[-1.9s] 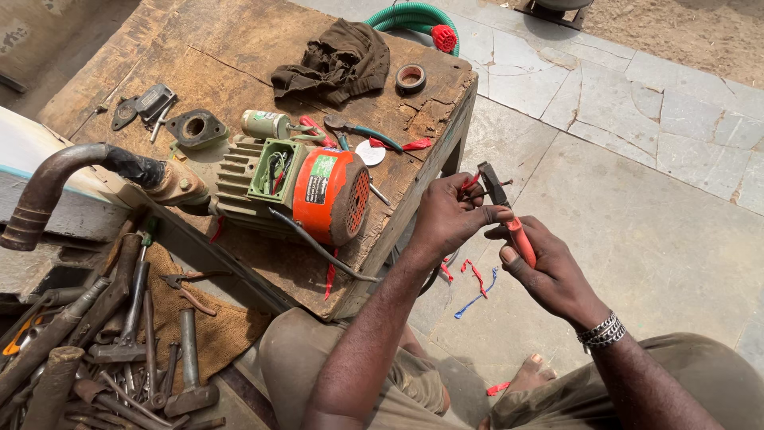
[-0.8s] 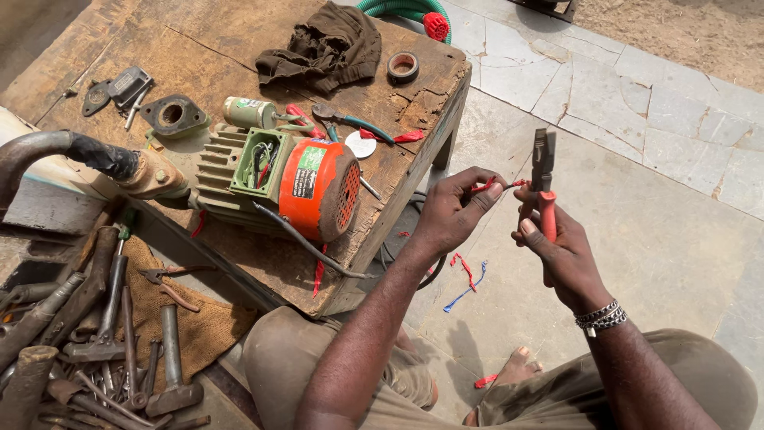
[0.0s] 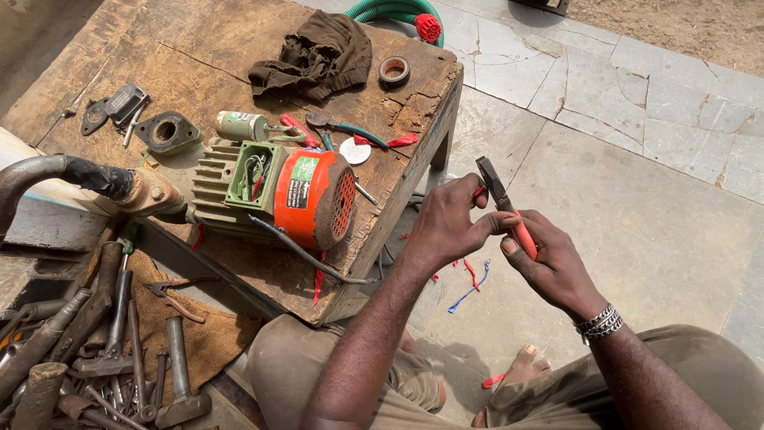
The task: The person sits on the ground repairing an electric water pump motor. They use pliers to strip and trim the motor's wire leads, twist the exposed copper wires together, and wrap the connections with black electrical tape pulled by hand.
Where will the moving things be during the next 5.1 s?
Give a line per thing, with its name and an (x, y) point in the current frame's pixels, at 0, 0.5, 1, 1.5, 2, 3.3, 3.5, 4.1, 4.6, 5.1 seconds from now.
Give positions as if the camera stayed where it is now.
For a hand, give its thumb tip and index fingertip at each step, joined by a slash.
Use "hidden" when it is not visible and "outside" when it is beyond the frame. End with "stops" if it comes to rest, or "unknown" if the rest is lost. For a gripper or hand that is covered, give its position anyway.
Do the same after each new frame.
red-handled pliers: (507, 210) (504, 217) (540, 201) (562, 164) (584, 171) (603, 187) (602, 188) (531, 199) (503, 219) (511, 209)
black cable with red and black wire leads: (454, 221) (454, 224) (449, 225) (492, 238) (477, 236) (505, 246) (499, 241) (470, 221) (477, 231) (468, 228)
left hand: (512, 221)/(473, 209) (510, 214)/(474, 217) (498, 198)/(461, 218) (507, 232)/(530, 194) (480, 210)/(484, 203) (531, 227)/(504, 222) (521, 220)/(488, 220) (470, 191)/(460, 175) (485, 207)/(473, 197) (520, 214)/(486, 199)
right hand: (502, 243)/(496, 222) (489, 250)/(489, 224) (509, 241)/(517, 205) (532, 200)/(518, 186) (539, 215)/(533, 207) (548, 212)/(547, 205) (543, 214)/(542, 207) (528, 257)/(510, 208) (517, 271)/(487, 231) (513, 248)/(515, 223)

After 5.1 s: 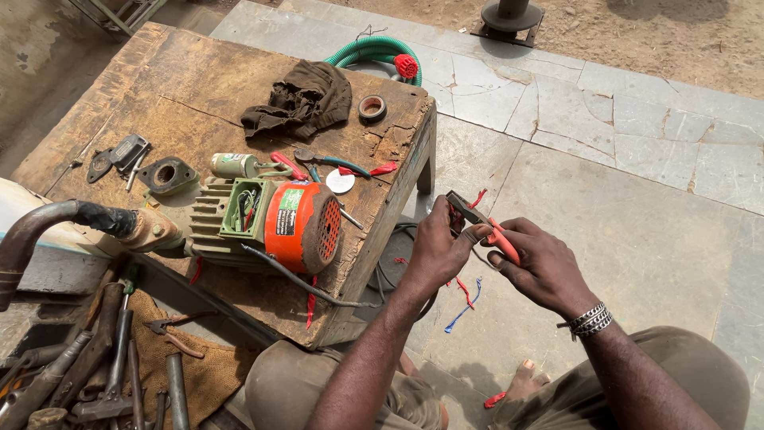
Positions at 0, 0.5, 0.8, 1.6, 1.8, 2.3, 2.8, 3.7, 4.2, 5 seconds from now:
red-handled pliers: (486, 225) (486, 225) (489, 221) (480, 227) (535, 220) (482, 238) (500, 246) (535, 194) (528, 198) (530, 200)
black cable with red and black wire leads: (448, 245) (438, 242) (435, 236) (433, 240) (428, 238) (431, 240) (416, 237) (473, 250) (461, 229) (471, 235)
left hand: (492, 228)/(462, 217) (483, 219)/(454, 233) (485, 225)/(453, 224) (473, 218)/(449, 220) (474, 215)/(438, 228) (470, 218)/(464, 178) (458, 223)/(447, 217) (480, 229)/(494, 228) (468, 219)/(464, 208) (489, 231)/(485, 193)
right hand: (491, 261)/(491, 238) (472, 259)/(469, 246) (474, 254)/(471, 240) (473, 263)/(468, 243) (504, 245)/(501, 216) (503, 294)/(466, 237) (538, 297)/(492, 252) (501, 219)/(501, 206) (497, 231)/(492, 218) (496, 229)/(494, 213)

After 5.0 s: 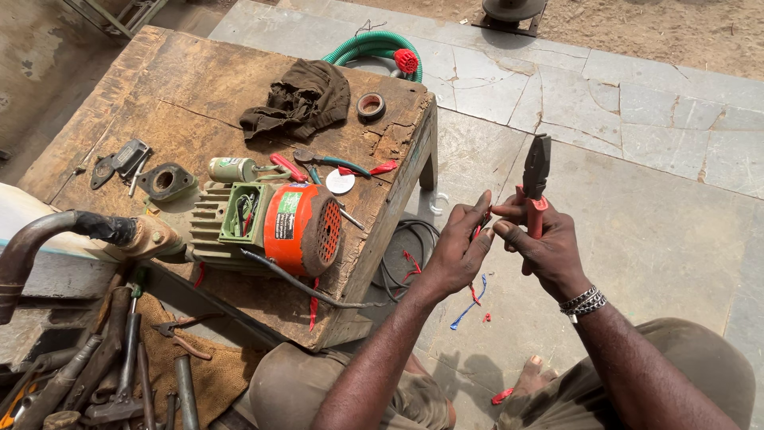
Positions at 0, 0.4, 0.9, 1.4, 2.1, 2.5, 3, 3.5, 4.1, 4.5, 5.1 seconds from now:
red-handled pliers: (534, 196) (524, 196) (522, 196) (532, 197) (516, 207) (497, 213) (502, 208) (509, 203) (475, 226) (478, 234) (483, 235)
black cable with red and black wire leads: (474, 233) (479, 246) (476, 249) (479, 249) (483, 261) (475, 255) (470, 252) (468, 229) (441, 222) (444, 227) (446, 233)
left hand: (492, 229)/(488, 190) (495, 241)/(509, 214) (489, 239)/(481, 244) (492, 242)/(487, 243) (481, 234)/(481, 260) (465, 248)/(480, 242) (481, 248)/(471, 259) (474, 230)/(476, 235) (449, 217)/(446, 213) (439, 240)/(444, 234) (450, 235)/(449, 233)
right hand: (499, 227)/(497, 210) (496, 234)/(491, 224) (498, 229)/(490, 221) (494, 221)/(496, 212) (484, 230)/(483, 226) (476, 234)/(477, 228) (477, 228)/(479, 228) (497, 219)/(474, 221) (499, 277)/(469, 227) (509, 280)/(478, 231) (478, 259)/(485, 246)

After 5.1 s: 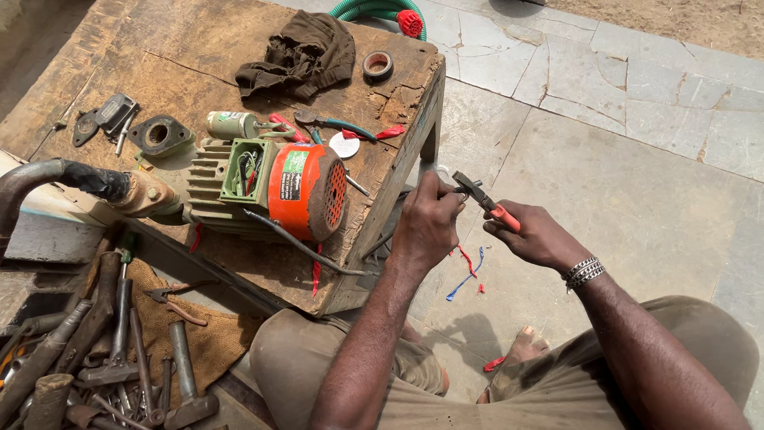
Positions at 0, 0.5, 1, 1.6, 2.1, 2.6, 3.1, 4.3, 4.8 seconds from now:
red-handled pliers: (489, 204) (478, 214) (482, 216) (482, 222) (482, 217) (484, 218) (485, 190) (481, 191) (477, 181)
black cable with red and black wire leads: (454, 201) (437, 194) (445, 200) (446, 211) (446, 203) (450, 215) (452, 188) (470, 203) (473, 225)
left hand: (457, 204)/(456, 201) (446, 195)/(451, 191) (446, 205)/(453, 199) (446, 210)/(454, 210) (460, 207)/(460, 201) (454, 219)/(454, 213) (452, 189)/(453, 192) (424, 203)/(430, 185) (487, 227)/(495, 225)
right hand: (484, 228)/(490, 216) (478, 234)/(470, 228) (508, 256)/(474, 216) (517, 259)/(483, 220) (506, 263)/(468, 235) (525, 248)/(501, 232) (513, 211)/(501, 196) (493, 218)/(485, 207) (470, 222)/(464, 206)

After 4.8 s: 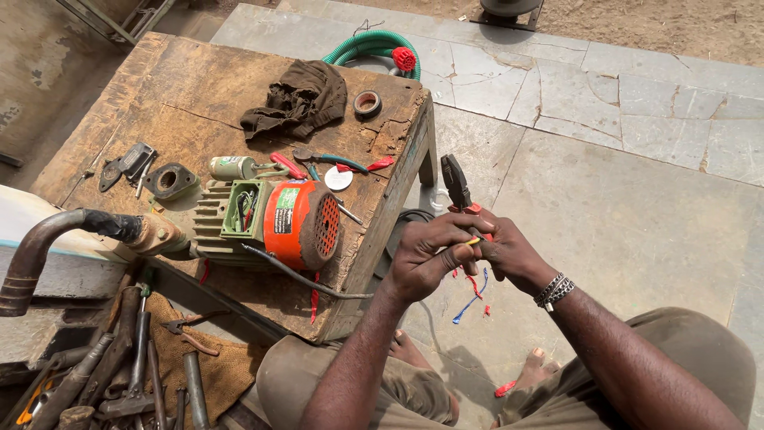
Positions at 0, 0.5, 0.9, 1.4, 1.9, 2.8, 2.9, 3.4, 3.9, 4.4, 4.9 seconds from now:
red-handled pliers: (466, 205) (468, 219) (472, 226) (487, 207) (458, 230) (454, 205) (469, 199) (494, 179) (477, 212) (483, 215) (486, 218)
black cable with red and black wire leads: (460, 248) (433, 259) (434, 261) (442, 257) (455, 277) (470, 267) (462, 235) (466, 216) (478, 254) (497, 245) (496, 246)
left hand: (466, 251)/(475, 249) (432, 228)/(447, 225) (433, 237)/(446, 239) (428, 228)/(439, 234) (441, 257)/(447, 238) (476, 242)/(482, 227) (456, 195)/(448, 195) (423, 209)/(435, 218) (415, 197)/(429, 206) (423, 198)/(437, 207) (424, 202)/(440, 211)
right hand: (460, 245)/(455, 229) (493, 245)/(453, 213) (489, 236)/(472, 227) (484, 243)/(469, 232) (457, 271)/(444, 264) (467, 262)/(456, 259) (457, 249)/(460, 247) (487, 216)/(485, 197) (507, 219)/(484, 197) (519, 221)/(495, 199) (508, 219)/(505, 212)

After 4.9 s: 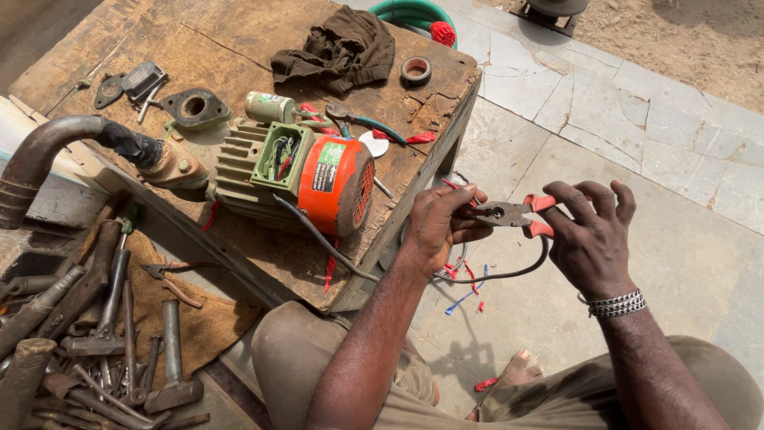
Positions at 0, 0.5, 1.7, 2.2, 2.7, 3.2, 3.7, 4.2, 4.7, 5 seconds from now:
red-handled pliers: (523, 215) (573, 187) (529, 206) (532, 206) (524, 210) (535, 208) (539, 208) (537, 211) (565, 185) (529, 213)
black cable with red and black wire leads: (535, 245) (517, 221) (501, 224) (502, 220) (490, 226) (500, 227) (501, 226) (498, 229) (487, 229) (466, 231)
left hand: (467, 187)/(479, 199) (462, 180)/(473, 192) (495, 206)/(480, 179) (478, 195)/(475, 189) (464, 183)/(464, 193) (491, 203)/(492, 206) (496, 209)/(498, 205) (496, 213)/(497, 205) (486, 206)/(499, 192) (474, 202)/(475, 191)
right hand: (546, 220)/(545, 212) (549, 221)/(543, 205) (503, 230)/(494, 230) (505, 230)/(497, 227) (495, 236)/(488, 236) (501, 230)/(497, 230) (500, 231)/(500, 229) (493, 236)/(499, 229) (541, 226)/(532, 202) (555, 263)/(523, 216)

